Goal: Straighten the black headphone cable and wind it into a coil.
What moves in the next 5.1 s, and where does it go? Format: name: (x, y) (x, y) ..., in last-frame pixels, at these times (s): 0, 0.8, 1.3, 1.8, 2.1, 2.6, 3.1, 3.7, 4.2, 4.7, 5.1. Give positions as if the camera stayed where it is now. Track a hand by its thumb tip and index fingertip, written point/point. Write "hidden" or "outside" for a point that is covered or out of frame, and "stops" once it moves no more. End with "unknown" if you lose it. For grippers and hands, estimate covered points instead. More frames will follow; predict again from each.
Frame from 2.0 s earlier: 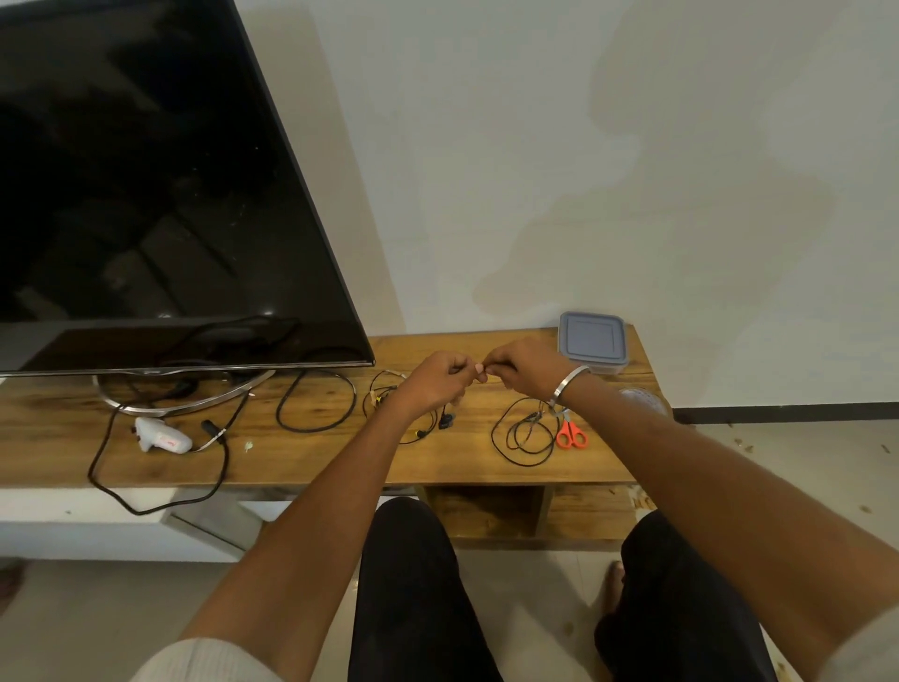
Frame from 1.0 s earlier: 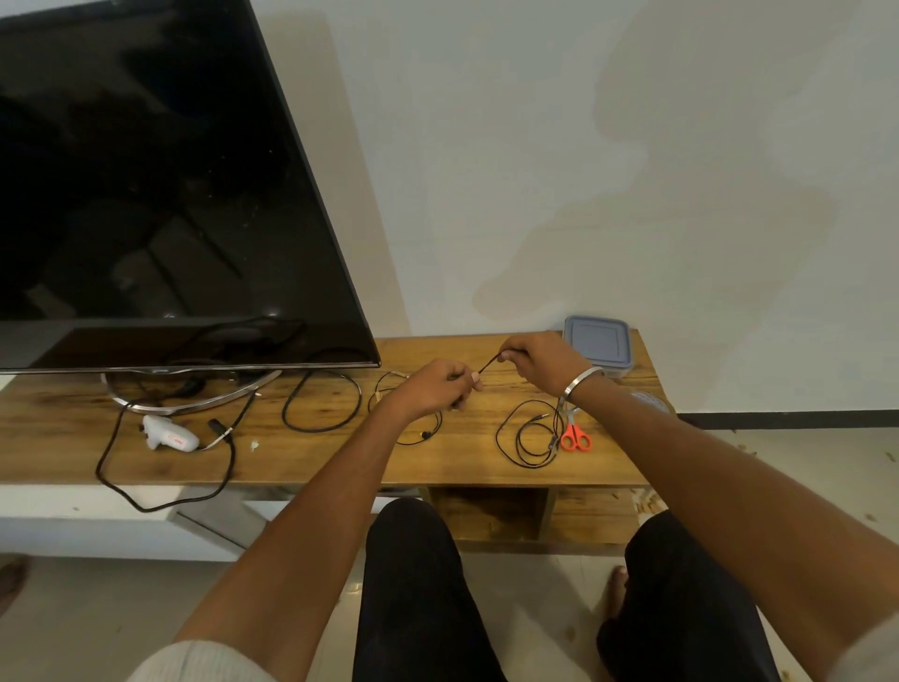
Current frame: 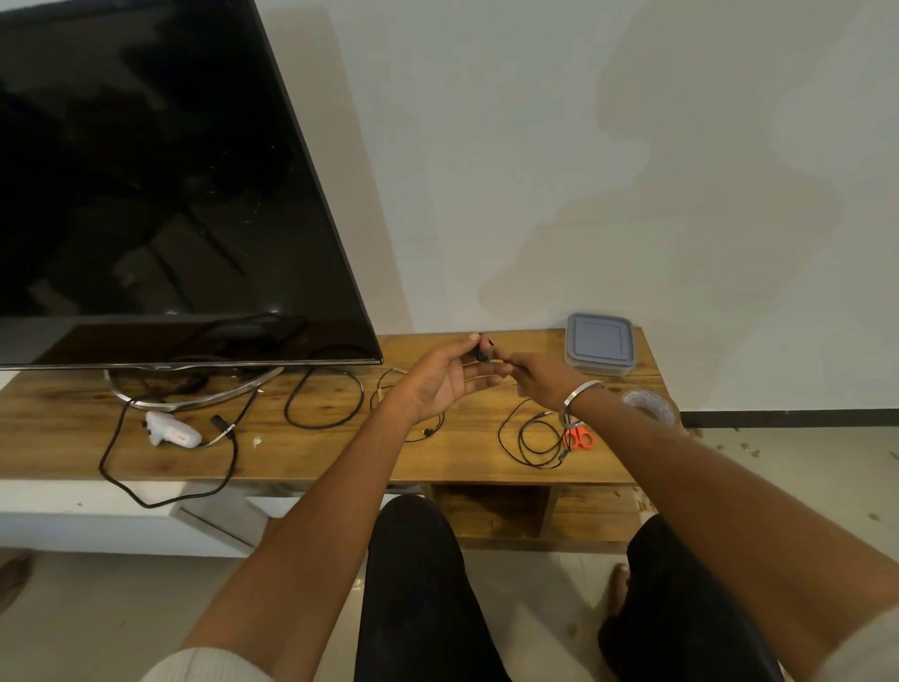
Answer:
black earphones with cable: (527, 420) (520, 432) (527, 423) (524, 421) (483, 382) (481, 365) (467, 380) (473, 404) (480, 410) (479, 401) (480, 371)
left hand: (482, 339)/(492, 350) (481, 349)/(494, 357) (482, 371)/(486, 385) (492, 371)/(493, 384) (480, 343)/(486, 355) (469, 333)/(479, 341) (463, 347)/(478, 354) (470, 383)/(478, 400) (488, 398)/(496, 416) (482, 370)/(490, 387) (470, 336)/(479, 352)
right hand: (510, 366)/(509, 381) (487, 402)/(479, 412) (496, 378)/(490, 379) (499, 360)/(488, 361) (509, 369)/(495, 368) (486, 396)/(477, 407) (477, 405)/(468, 416) (491, 394)/(487, 405) (492, 382)/(493, 388) (508, 370)/(501, 380) (500, 388)/(494, 404)

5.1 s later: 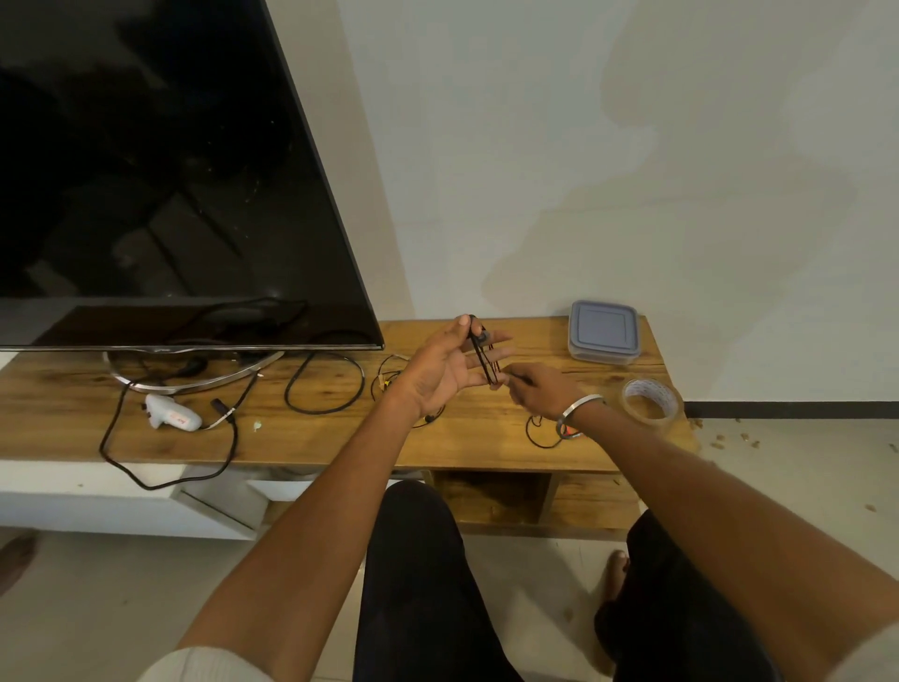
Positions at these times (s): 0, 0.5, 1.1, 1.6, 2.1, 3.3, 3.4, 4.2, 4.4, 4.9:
black earphones with cable: (483, 357) (468, 365) (479, 371) (483, 381) (485, 359) (487, 382) (482, 389) (483, 363) (480, 353) (473, 346)
left hand: (473, 321)/(483, 337) (470, 334)/(483, 349) (474, 366)/(484, 387) (486, 351)/(485, 368) (481, 326)/(486, 344) (488, 375)/(491, 401) (489, 377)/(493, 403) (482, 327)/(486, 352) (472, 318)/(481, 340) (461, 318)/(479, 332)
right hand: (503, 374)/(497, 390) (485, 394)/(475, 407) (492, 354)/(487, 366) (505, 348)/(502, 361) (502, 370)/(494, 386) (496, 366)/(494, 372) (496, 367)/(495, 371) (508, 370)/(493, 373) (495, 380)/(488, 391) (483, 381)/(481, 347)

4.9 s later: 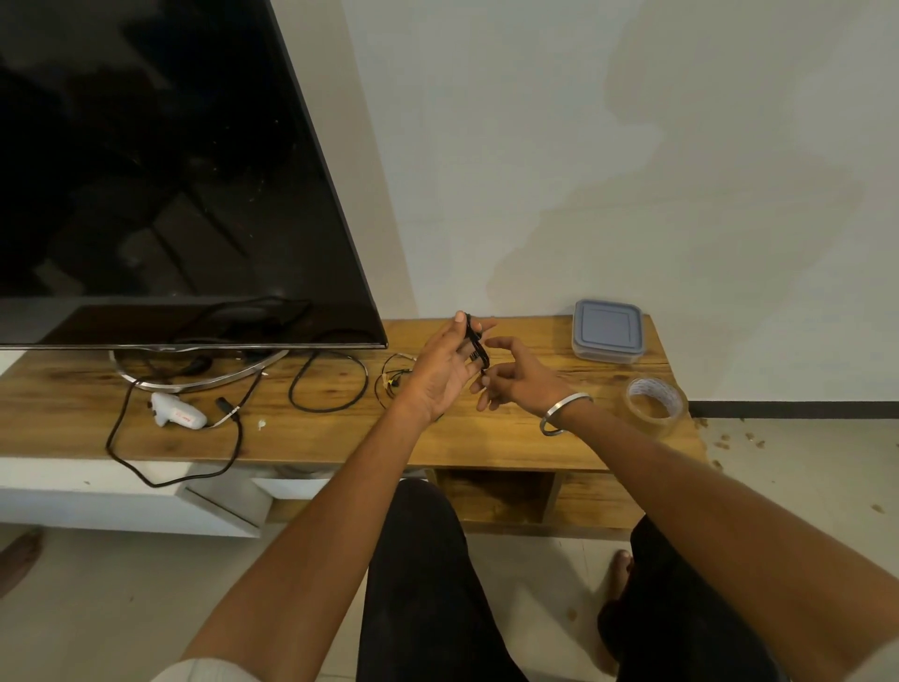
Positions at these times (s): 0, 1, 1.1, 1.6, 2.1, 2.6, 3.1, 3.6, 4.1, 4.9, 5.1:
black earphones with cable: (478, 345) (480, 350) (481, 351) (482, 352) (475, 352) (471, 357) (477, 361) (491, 366) (485, 357) (500, 342) (510, 349)
left hand: (466, 316)/(483, 331) (478, 321)/(491, 340) (480, 322)/(492, 344) (480, 327)/(488, 349) (477, 330)/(482, 355) (476, 333)/(479, 358) (485, 345)/(502, 369) (502, 375)/(493, 401) (488, 351)/(488, 377) (473, 338)/(488, 353) (486, 345)/(497, 355)
right hand: (487, 380)/(485, 345) (477, 375)/(483, 369) (478, 374)/(484, 370) (486, 367)/(480, 365) (484, 368)/(476, 364) (477, 382)/(470, 370) (482, 374)/(467, 378) (474, 402)/(469, 360) (486, 385)/(471, 374) (520, 360)/(510, 352) (530, 363)/(521, 358)

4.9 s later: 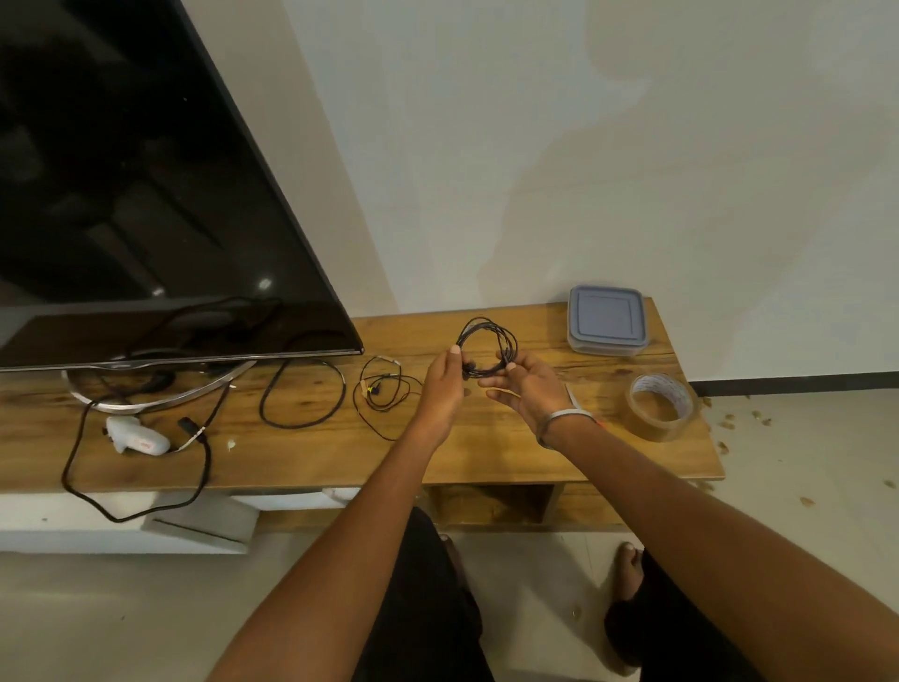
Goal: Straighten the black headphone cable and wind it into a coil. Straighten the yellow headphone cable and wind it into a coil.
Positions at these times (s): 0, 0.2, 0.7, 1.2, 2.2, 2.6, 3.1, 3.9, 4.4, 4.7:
black earphones with cable: (486, 347) (499, 350) (518, 341) (514, 345) (519, 347) (510, 345) (506, 351) stops
yellow earphones with dark cable: (385, 394) (385, 394) (385, 394) (385, 394) (385, 394) (385, 394) (385, 394) (387, 397) (392, 399) (403, 400)
left hand: (455, 345)/(473, 362) (472, 348)/(485, 358) (494, 338)/(496, 348) (493, 341)/(483, 341) (497, 338)/(490, 341) (474, 359)/(473, 357) (397, 411)/(402, 402) (389, 442)/(392, 435) (373, 412)/(378, 404) (362, 390)/(372, 357)
right hand: (510, 368)/(498, 359) (521, 366)/(511, 361) (537, 347)/(535, 351) (533, 353)/(538, 348) (538, 355)/(542, 349) (520, 365)/(519, 346) (447, 415)/(435, 397) (429, 433)/(412, 428) (444, 437)/(429, 430) (442, 423)/(438, 412)

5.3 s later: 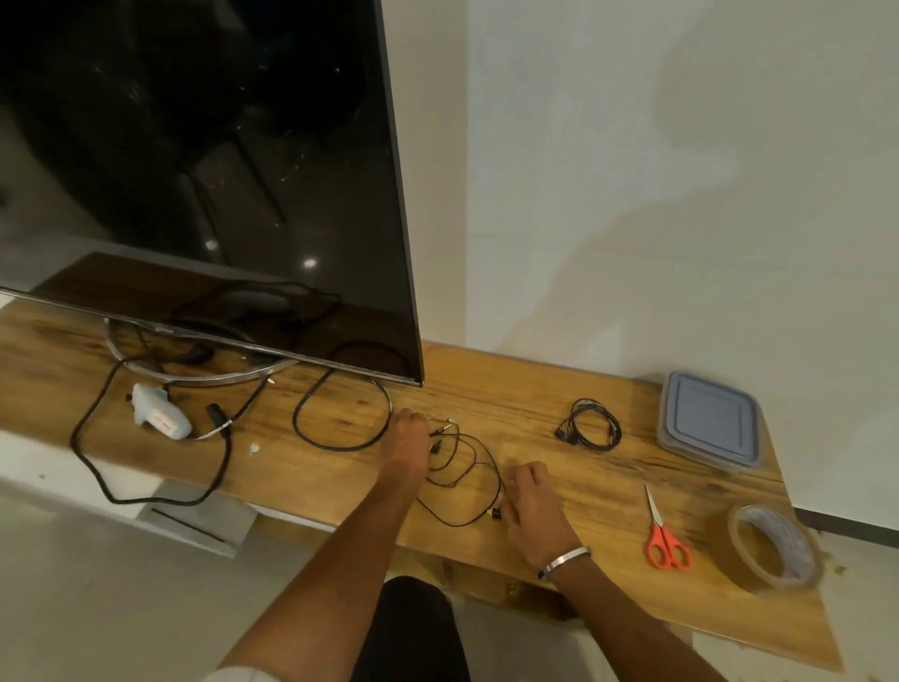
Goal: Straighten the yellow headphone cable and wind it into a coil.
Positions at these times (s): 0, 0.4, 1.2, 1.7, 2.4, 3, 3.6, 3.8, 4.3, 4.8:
yellow earphones with dark cable: (458, 467) (461, 472) (467, 470) (487, 478) (487, 518) (482, 549) (479, 544) (475, 539) (469, 530) (478, 529)
left hand: (417, 437)/(424, 422) (421, 428)/(424, 428) (445, 432)/(444, 428) (504, 434)/(506, 425) (535, 449)/(543, 460) (576, 448)/(573, 461) (566, 425)/(569, 435) (555, 415)/(555, 424) (545, 411)/(543, 420) (565, 424)/(563, 434)
right hand: (505, 495)/(503, 474) (509, 493)/(509, 473) (502, 482)/(509, 468) (516, 444)/(517, 424) (609, 460)/(601, 453) (605, 444)/(594, 475) (612, 473)/(603, 455) (567, 467)/(568, 447) (588, 414)/(569, 411) (570, 431)/(557, 430)

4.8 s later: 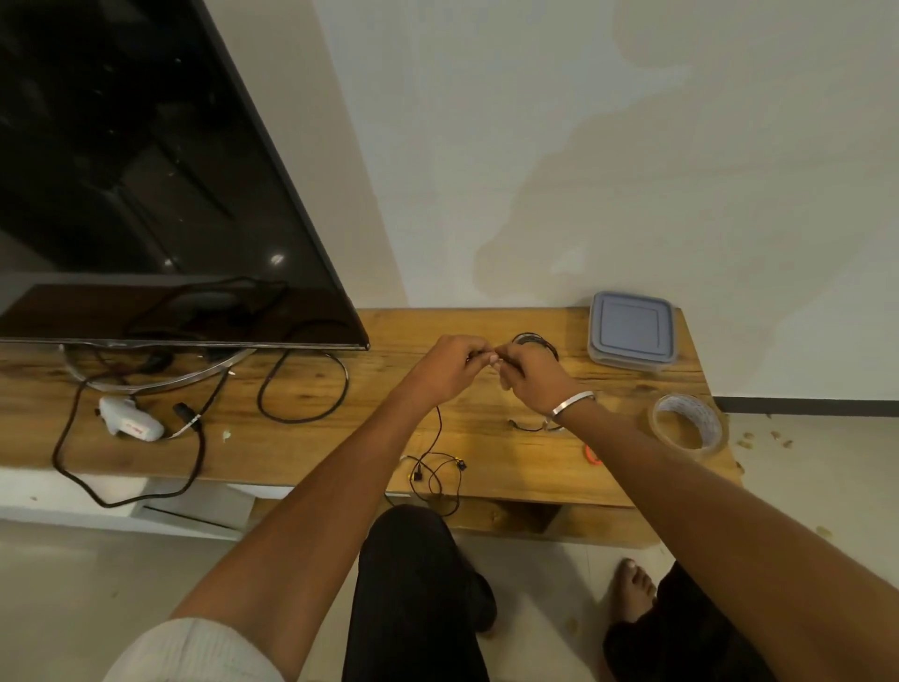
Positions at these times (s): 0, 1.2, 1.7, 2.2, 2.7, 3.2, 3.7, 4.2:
yellow earphones with dark cable: (434, 463) (437, 419) (436, 415) (488, 349) (489, 343) (534, 428) stops
left hand: (491, 356)/(493, 366) (476, 344)/(479, 356) (475, 348)/(477, 361) (467, 347)/(470, 358) (465, 348)/(468, 361) (477, 352)/(479, 365) (469, 353)/(472, 365) (493, 361)/(496, 366)
right hand: (496, 361)/(487, 363) (533, 347)/(526, 342) (515, 341)/(502, 345) (522, 363)/(516, 336) (524, 334)/(510, 338) (503, 369)/(498, 344) (542, 336)/(533, 342) (501, 362)/(497, 366)

